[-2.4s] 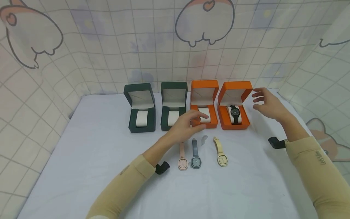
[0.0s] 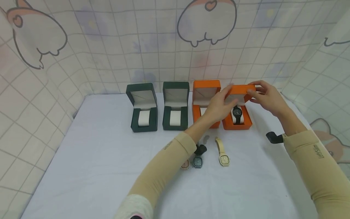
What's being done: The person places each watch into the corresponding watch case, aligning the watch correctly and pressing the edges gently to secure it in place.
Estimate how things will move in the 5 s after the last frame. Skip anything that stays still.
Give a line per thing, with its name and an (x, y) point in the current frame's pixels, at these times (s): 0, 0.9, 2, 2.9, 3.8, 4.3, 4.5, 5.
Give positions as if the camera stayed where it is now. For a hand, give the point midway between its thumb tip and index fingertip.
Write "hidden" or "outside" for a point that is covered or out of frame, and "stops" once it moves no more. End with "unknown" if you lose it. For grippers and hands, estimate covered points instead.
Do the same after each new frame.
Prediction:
left hand: (232, 93) (232, 93) (233, 96) (234, 100) (235, 103) (235, 105) (235, 106) (235, 110)
right hand: (244, 89) (245, 92) (244, 98) (244, 100) (245, 103) (245, 105) (244, 106) (245, 110)

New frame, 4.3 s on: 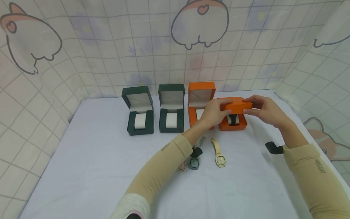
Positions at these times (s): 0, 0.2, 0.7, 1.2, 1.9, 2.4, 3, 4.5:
left hand: (230, 106) (230, 107) (229, 110) (229, 114) (228, 119) (226, 118) (218, 120) (188, 137)
right hand: (239, 106) (239, 107) (240, 110) (239, 113) (239, 118) (239, 119) (232, 113) (200, 116)

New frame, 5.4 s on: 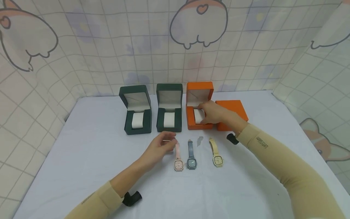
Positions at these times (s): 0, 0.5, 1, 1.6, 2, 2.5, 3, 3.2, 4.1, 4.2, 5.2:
white watch cushion: (199, 116) (199, 116) (199, 114) (199, 111) (199, 108) (200, 109) (198, 111) (198, 111) (197, 112) (197, 112) (194, 120)
pink wristwatch: (178, 161) (178, 161) (178, 161) (179, 163) (179, 164) (178, 164) (179, 165) (179, 165) (175, 157) (174, 154) (178, 140)
left hand: (176, 138) (175, 142) (175, 145) (176, 150) (177, 151) (178, 153) (178, 156) (178, 157) (173, 149) (173, 147) (176, 134)
right hand: (197, 117) (196, 116) (197, 113) (197, 110) (198, 107) (198, 109) (197, 109) (197, 109) (197, 110) (197, 110) (194, 119)

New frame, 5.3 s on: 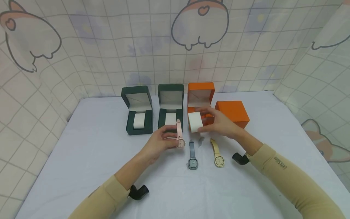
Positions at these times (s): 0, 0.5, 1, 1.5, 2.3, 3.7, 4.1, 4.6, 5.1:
pink wristwatch: (180, 139) (181, 136) (182, 134) (183, 133) (185, 132) (184, 126) stops
left hand: (178, 134) (179, 130) (179, 128) (181, 128) stops

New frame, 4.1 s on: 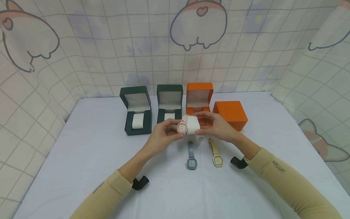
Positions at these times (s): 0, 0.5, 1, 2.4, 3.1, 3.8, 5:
white watch cushion: (192, 125) (192, 124) (192, 124) (189, 123) (189, 125) (188, 125) (185, 125)

